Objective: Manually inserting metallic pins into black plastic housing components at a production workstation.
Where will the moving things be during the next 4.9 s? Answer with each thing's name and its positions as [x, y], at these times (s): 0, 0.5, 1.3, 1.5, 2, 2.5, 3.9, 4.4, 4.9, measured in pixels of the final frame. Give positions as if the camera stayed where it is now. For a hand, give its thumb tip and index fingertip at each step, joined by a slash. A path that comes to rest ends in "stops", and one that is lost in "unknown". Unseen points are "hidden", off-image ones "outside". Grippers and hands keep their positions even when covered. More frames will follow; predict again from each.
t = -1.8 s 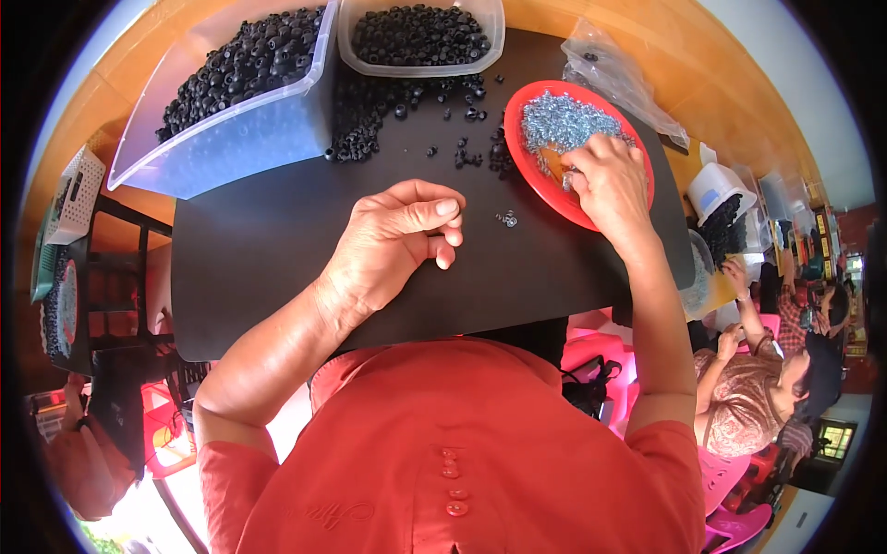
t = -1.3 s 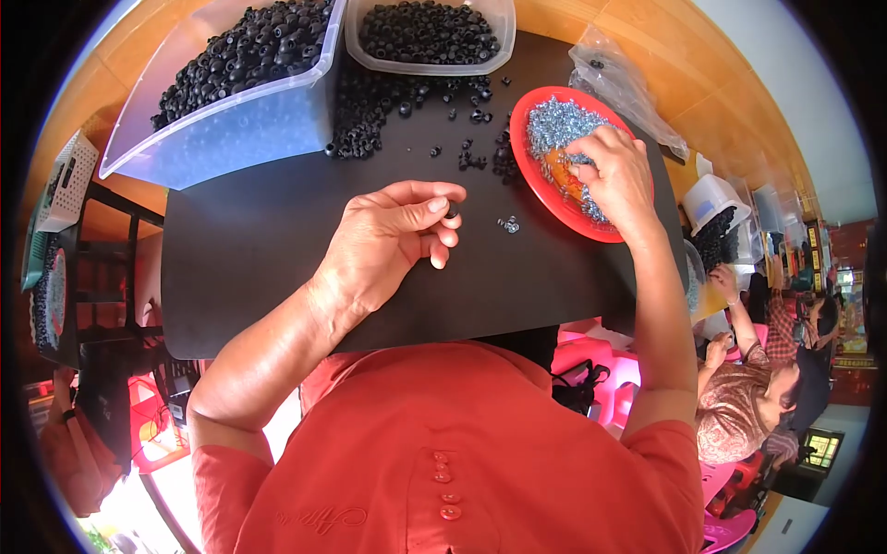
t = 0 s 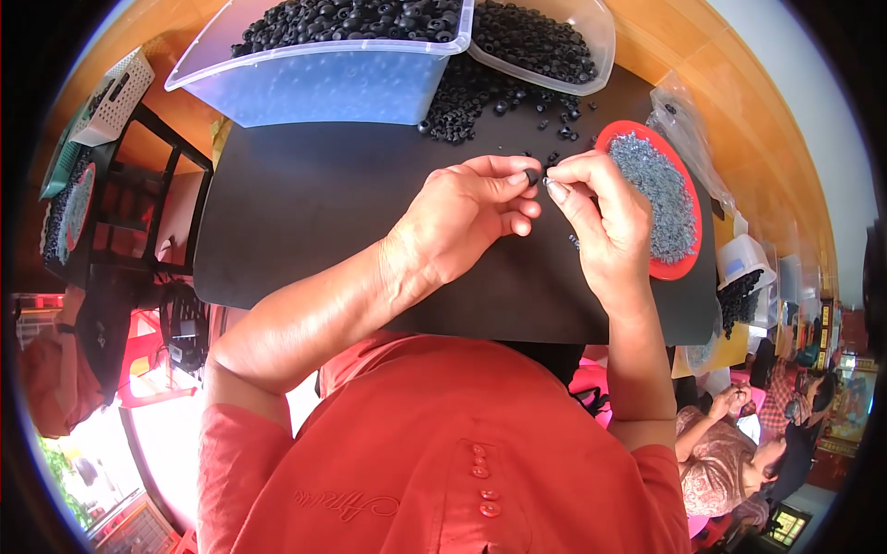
black plastic housing: [532, 176] [538, 179] [539, 184] [539, 180] [544, 176] [497, 184] [490, 173] [493, 176] [498, 178]
left hand: [519, 173]/[538, 172] [525, 176]/[540, 175] [529, 182]/[539, 182] [526, 178]/[538, 177] [528, 171]/[542, 174] [484, 173]/[495, 179] [474, 169]/[485, 171] stops
right hand: [557, 184]/[561, 181] [559, 182]/[561, 180] [553, 189]/[555, 180] [554, 188]/[557, 179] [554, 184]/[558, 172] [602, 193]/[595, 181] [503, 175]/[497, 167] [510, 175]/[505, 162] [510, 179]/[504, 163]

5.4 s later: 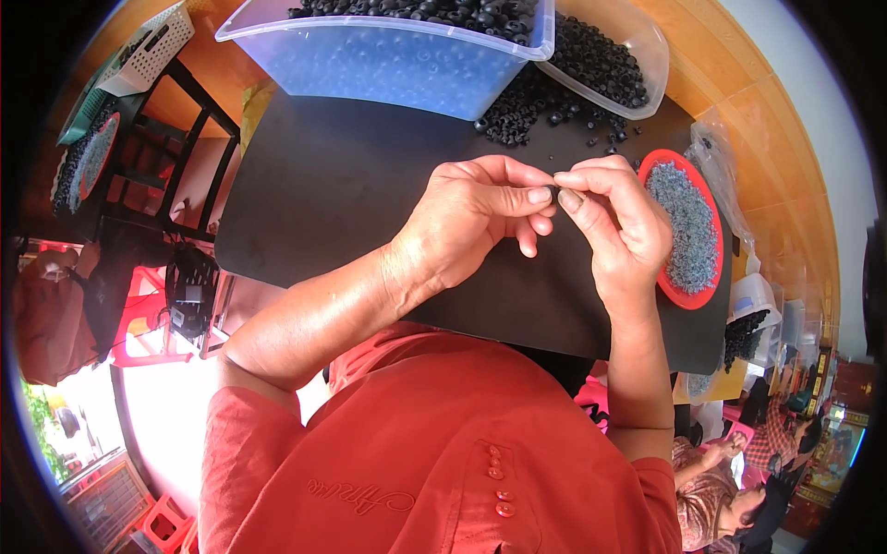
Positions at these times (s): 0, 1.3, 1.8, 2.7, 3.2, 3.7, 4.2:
left hand: [540, 183]/[545, 185] [525, 177]/[534, 179] [524, 178]/[536, 180] [524, 182]/[544, 193] [534, 206]/[545, 201] [530, 191]/[538, 191] [538, 201]/[548, 211]
right hand: [565, 193]/[568, 180] [558, 188]/[558, 168] [551, 196]/[558, 171] [552, 204]/[566, 182] [546, 213]/[564, 196] [537, 201]/[555, 175] [546, 209]/[565, 178]

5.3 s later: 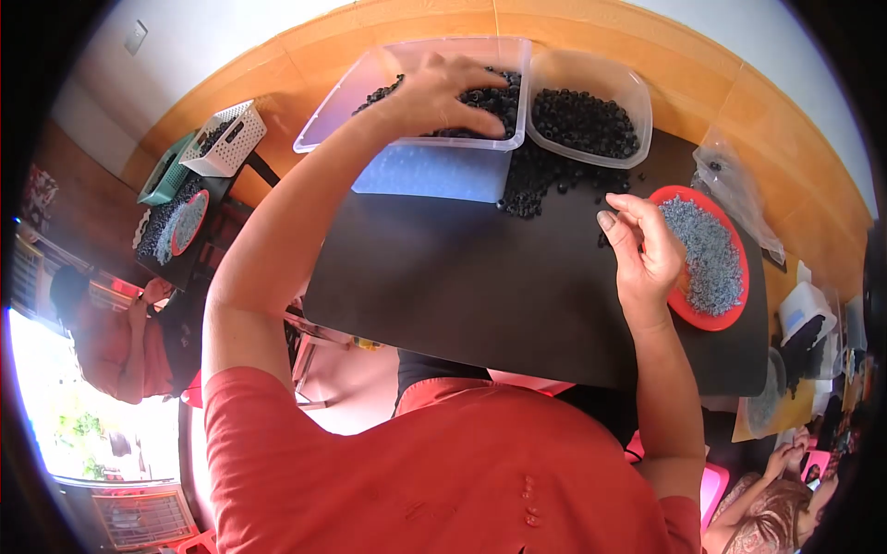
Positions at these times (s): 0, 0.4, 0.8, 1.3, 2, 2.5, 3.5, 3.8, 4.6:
black plastic housing: hidden hidden hidden hidden hidden [576, 216] [555, 232] [560, 244] [564, 245]
left hand: [486, 115]/[491, 76] [447, 113]/[476, 76] [407, 80]/[410, 52] [565, 262]/[571, 257] [577, 267]/[585, 263] [558, 216]/[573, 215] [548, 230]/[564, 226] [554, 241]/[568, 236] [560, 245]/[572, 239]
right hand: [604, 213]/[612, 197] [593, 228]/[599, 214] [590, 229]/[590, 216] [618, 200]/[617, 192] [629, 140]/[630, 139] [584, 219]/[585, 207] [683, 233]/[683, 225] [662, 231]/[660, 225] [683, 276]/[686, 270]

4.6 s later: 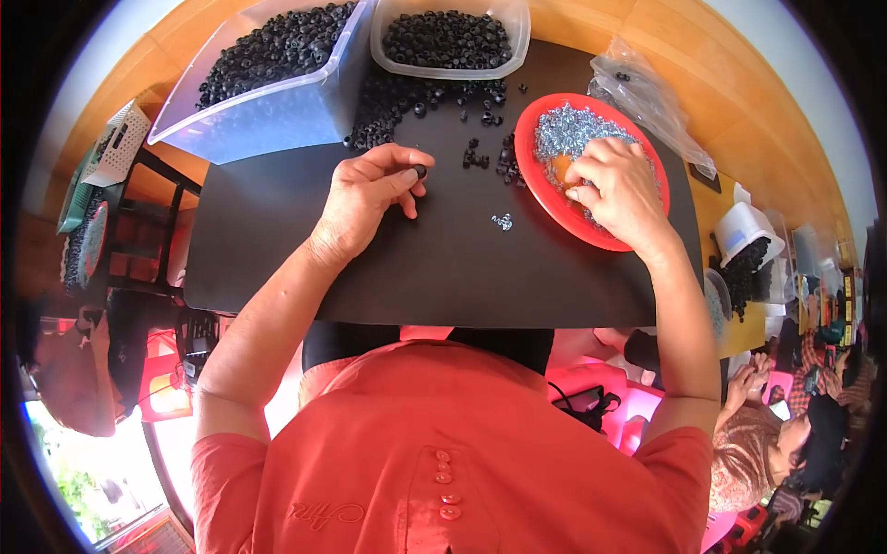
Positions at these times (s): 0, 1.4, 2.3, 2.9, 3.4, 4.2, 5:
black plastic housing: [419, 172] [424, 156] [420, 163] [452, 204] [457, 217] [459, 214] [406, 148]
left hand: [413, 173]/[428, 164] [408, 158]/[428, 151] [409, 164]/[428, 159] [444, 205]/[454, 204] [449, 216]/[459, 214] [450, 215]/[460, 213] [393, 150]/[412, 148]
right hand: [580, 190]/[583, 183] [442, 152]/[428, 141] [431, 155]/[434, 150] [450, 104]/[443, 97] [410, 141]/[407, 129] [418, 137]/[420, 129] [430, 126]/[427, 116]

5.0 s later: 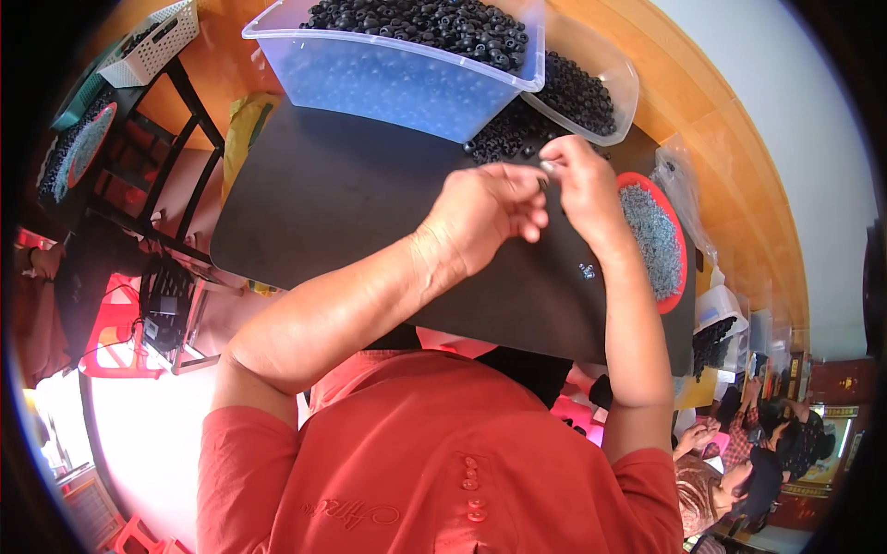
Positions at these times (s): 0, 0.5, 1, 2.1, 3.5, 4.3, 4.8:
black plastic housing: [542, 184] [520, 140] [518, 142] [552, 177] [545, 184] [542, 181] [547, 186]
left hand: [531, 181]/[544, 185] [506, 137]/[524, 138] [502, 137]/[525, 139] [540, 173]/[549, 168] [534, 180]/[539, 179] [526, 176]/[535, 176] [534, 181]/[541, 182]
right hand: [550, 167]/[550, 157] [512, 194]/[506, 182] [505, 203]/[506, 195] [569, 183]/[574, 177] [559, 188]/[559, 174] [555, 182]/[551, 167] [558, 190]/[560, 180]

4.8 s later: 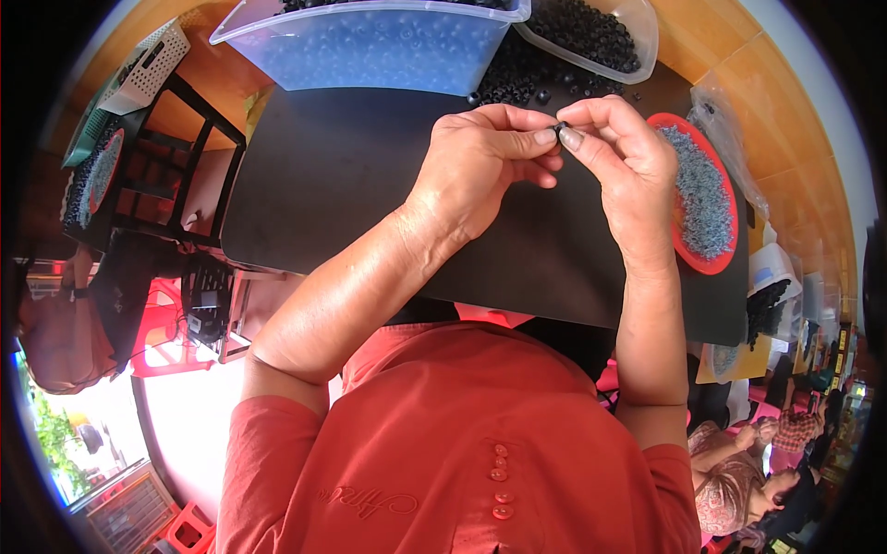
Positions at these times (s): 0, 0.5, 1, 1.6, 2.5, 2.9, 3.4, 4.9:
black plastic housing: [559, 129] [547, 136] [545, 143] [542, 137] [576, 159] [576, 171] [566, 157] hidden
left hand: [542, 125]/[552, 125] [531, 133]/[539, 131] [517, 129]/[532, 132] [520, 134]/[526, 131] [553, 144]/[568, 159] [556, 160]/[565, 170] [551, 151]/[557, 162] outside
right hand: [571, 131]/[571, 119] [550, 156]/[552, 121] [545, 151]/[553, 126] [535, 157]/[546, 122] [573, 169]/[590, 142] [570, 184]/[591, 159] [557, 173]/[574, 143] [702, 116]/[704, 117]

